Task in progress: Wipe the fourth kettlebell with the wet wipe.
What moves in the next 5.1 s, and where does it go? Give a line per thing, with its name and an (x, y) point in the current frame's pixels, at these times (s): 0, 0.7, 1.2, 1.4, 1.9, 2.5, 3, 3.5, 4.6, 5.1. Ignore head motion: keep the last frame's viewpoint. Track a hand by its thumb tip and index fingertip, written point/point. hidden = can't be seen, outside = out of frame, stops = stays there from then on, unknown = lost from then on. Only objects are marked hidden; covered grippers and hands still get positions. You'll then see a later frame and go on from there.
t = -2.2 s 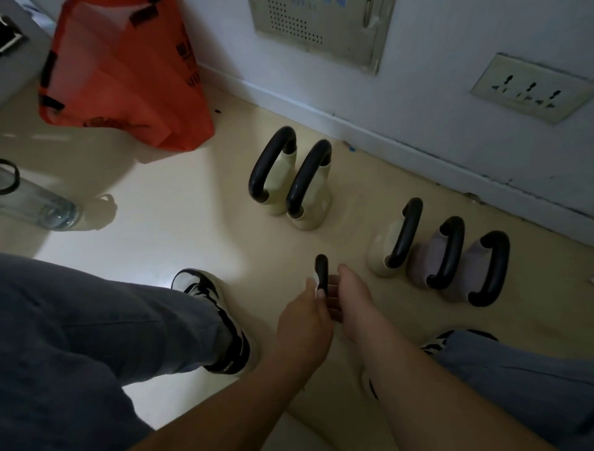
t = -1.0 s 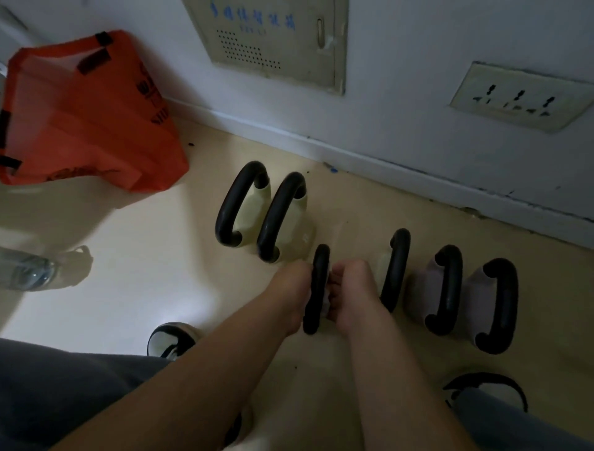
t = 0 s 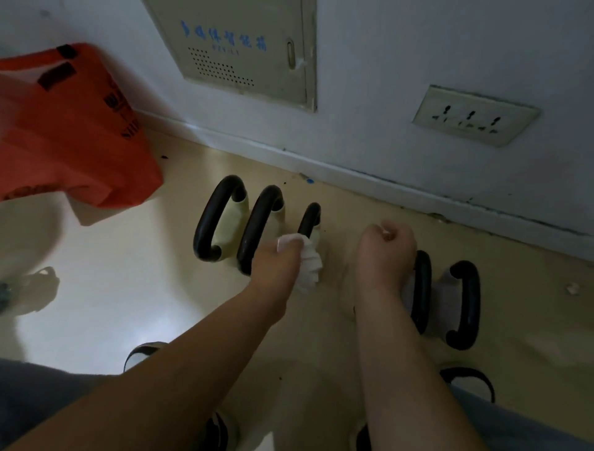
small cream kettlebell with black handle: (360, 282) (341, 295) (265, 389) (231, 398) outside outside outside (192, 421) (213, 411) (194, 413)
white wet wipe: (303, 259) (273, 355) (229, 371) (234, 379) (236, 345) (268, 397) (255, 387) (250, 343) (269, 363) (248, 351)
left hand: (289, 243)/(296, 244) (263, 339)/(267, 338) (238, 356)/(234, 355) (227, 338)/(227, 347) (222, 336)/(230, 329) (261, 415)/(258, 393) (244, 363)/(251, 353) (249, 343)/(255, 324) (269, 356)/(265, 377) (249, 331)/(247, 348)
right hand: (379, 228)/(383, 220) (325, 283)/(328, 297) (266, 351)/(282, 357) (247, 351)/(266, 358) (243, 305)/(253, 332) (270, 339)/(274, 363) (279, 332)/(280, 346) (254, 370)/(246, 379) (266, 385)/(267, 415) (252, 380)/(272, 408)

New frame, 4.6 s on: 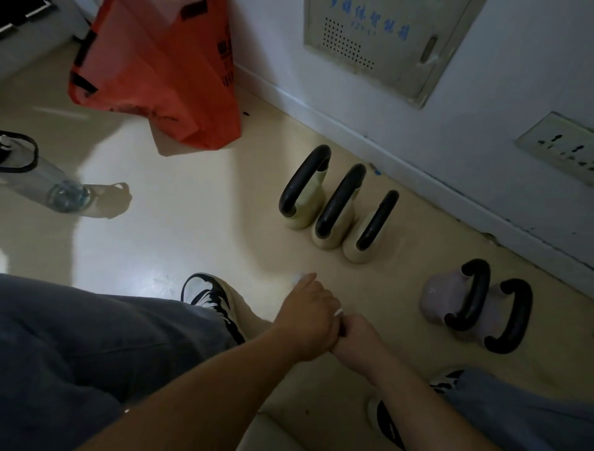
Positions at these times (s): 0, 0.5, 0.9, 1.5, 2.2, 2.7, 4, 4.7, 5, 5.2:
small cream kettlebell with black handle: (334, 321) (319, 317) (328, 326) (341, 314) (333, 307) (334, 306) (342, 302) (327, 319) (329, 318) (328, 302)
white wet wipe: (337, 312) (317, 298) (307, 281) (341, 313) (332, 320) (339, 323) hidden (327, 265) (327, 262) (338, 290)
left hand: (340, 306)/(329, 324) (323, 282)/(315, 296) (332, 291)/(337, 290) (331, 292)/(345, 304) (330, 314)/(341, 311) (322, 304)/(332, 306) (351, 317)/(335, 274) (336, 317)/(328, 313) (340, 315)/(328, 312) (321, 343)/(312, 343)
right hand: (324, 332)/(331, 353) (314, 324)/(334, 349) (323, 331)/(329, 348) (324, 334)/(317, 316) (343, 305)/(322, 317) (344, 297)/(318, 312) (360, 294)/(322, 301) (362, 295)/(327, 301) stops

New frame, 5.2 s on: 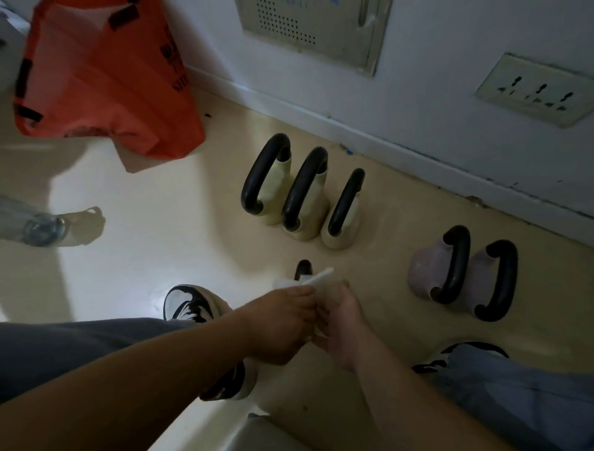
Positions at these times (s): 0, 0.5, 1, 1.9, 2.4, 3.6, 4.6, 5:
small cream kettlebell with black handle: (303, 296) (299, 290) (283, 333) (294, 295) (291, 288) (287, 305) (292, 298) (293, 300)
white wet wipe: (311, 282) (298, 290) (304, 318) (298, 261) (298, 272) (289, 271) (295, 295) (293, 281)
left hand: (298, 339)/(290, 341) (315, 341)/(307, 350) (312, 271)/(330, 277) (306, 322)/(305, 312) (301, 325)/(306, 305) (309, 331)/(306, 313) (299, 336)/(307, 323) (309, 332)/(301, 310)
right hand: (340, 281)/(303, 293) (330, 279)/(304, 299) (297, 270)/(292, 274) (300, 256)/(298, 259) (295, 289)/(296, 275) (295, 284)/(295, 286) (304, 290)/(307, 280) (308, 273)/(290, 278)

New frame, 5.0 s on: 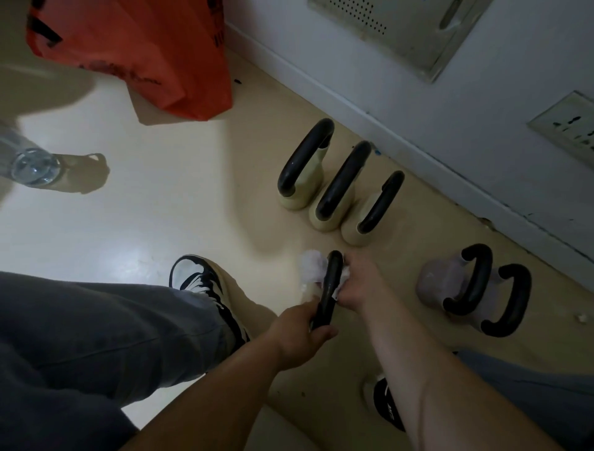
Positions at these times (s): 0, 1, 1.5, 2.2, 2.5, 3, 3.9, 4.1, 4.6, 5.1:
small cream kettlebell with black handle: (325, 290) (321, 295) (319, 297) (322, 298) (326, 293) (324, 304) (325, 295) (328, 293) stops
white wet wipe: (320, 271) (313, 290) (320, 278) (310, 291) (310, 308) (347, 314) (285, 259) (304, 303) (317, 303) (325, 306)
left hand: (336, 324)/(324, 300) (292, 333)/(285, 304) (285, 328)/(281, 301) (287, 331)/(283, 311) (278, 336)/(277, 314) (310, 273)/(300, 293) (296, 288)/(310, 287) (315, 301)/(329, 304) (317, 307)/(333, 314) (325, 304)/(327, 300)
right hand: (337, 266)/(318, 268) (337, 271)/(319, 280) (336, 261)/(329, 262) (327, 275)/(329, 265) (314, 298)/(340, 276) (355, 277)/(352, 288) (338, 279)/(324, 283) (341, 282)/(321, 294) (348, 279)/(326, 291) (342, 276)/(324, 293)

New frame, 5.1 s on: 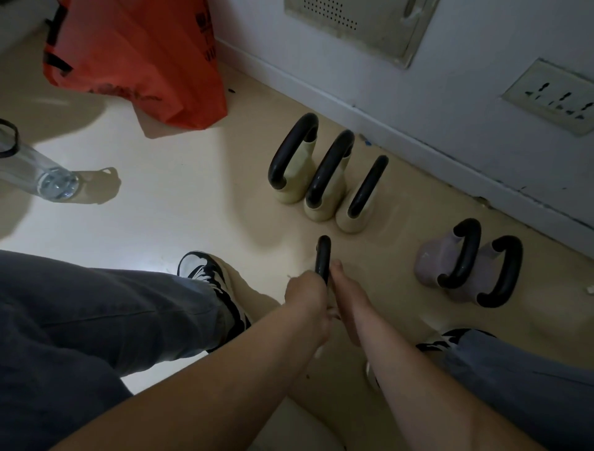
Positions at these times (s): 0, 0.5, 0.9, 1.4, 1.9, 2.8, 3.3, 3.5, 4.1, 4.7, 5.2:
small cream kettlebell with black handle: (322, 270) (320, 277) (320, 277) (320, 277) (320, 278) (317, 287) (330, 283) (330, 275) hidden hidden (323, 276)
white wet wipe: (317, 285) (326, 288) (313, 309) (289, 340) (296, 290) (330, 273) (347, 265) (330, 242) (335, 238) (340, 247) (321, 281)
left hand: (314, 281)/(318, 279) (327, 335)/(330, 310) (304, 371)/(307, 353) (281, 342)/(273, 342) (308, 295)/(320, 302) (344, 252)/(338, 250) (335, 270)/(336, 255) (327, 297)/(331, 274) (344, 262)/(330, 232) (329, 252)/(335, 242) (325, 301)/(310, 266)
right hand: (331, 255)/(318, 275) (375, 283)/(351, 293) (361, 281)/(341, 290) (339, 268)/(329, 282) (323, 252)/(313, 278) (325, 286)/(328, 276) (329, 290)/(327, 284) (332, 283)/(326, 283) (346, 274)/(326, 277) (340, 281)/(325, 287) (330, 283)/(313, 288)

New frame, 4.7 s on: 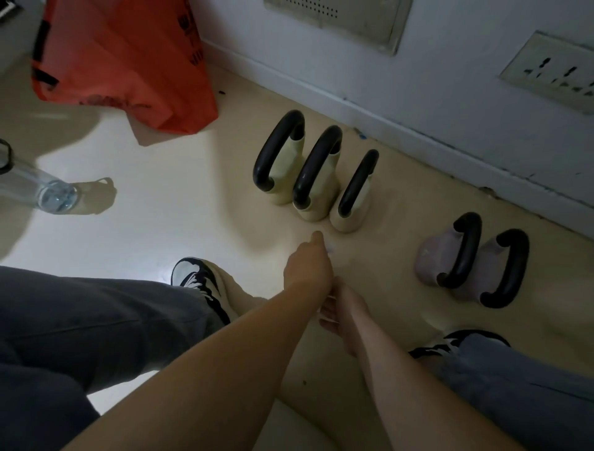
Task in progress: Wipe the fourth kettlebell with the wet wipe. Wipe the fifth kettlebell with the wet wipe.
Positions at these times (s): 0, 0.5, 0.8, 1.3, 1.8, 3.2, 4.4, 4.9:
small cream kettlebell with black handle: hidden (311, 279) (308, 285) (307, 285) (327, 271) (393, 209) (390, 213) (390, 213)
purple kettlebell with black handle: (450, 252) (450, 252) (450, 252) (450, 252) (450, 252) (450, 252) (374, 292) (323, 277)
white wet wipe: (329, 249) (307, 286) (292, 314) (275, 259) (319, 250) (404, 168) (352, 287) (287, 277)
left hand: (317, 255)/(323, 244) (312, 306)/(295, 271) (289, 310)/(307, 327) (274, 262)/(283, 270) (330, 242)/(324, 250) (400, 173)/(393, 186) (359, 286)/(358, 276) (295, 264)/(294, 259)
right hand: (331, 284)/(317, 290) (318, 288)/(300, 293) (317, 291)/(303, 295) (328, 292)/(314, 299) (331, 258)/(312, 266) (405, 215)/(416, 206) (360, 268)/(369, 273) (312, 269)/(314, 276)

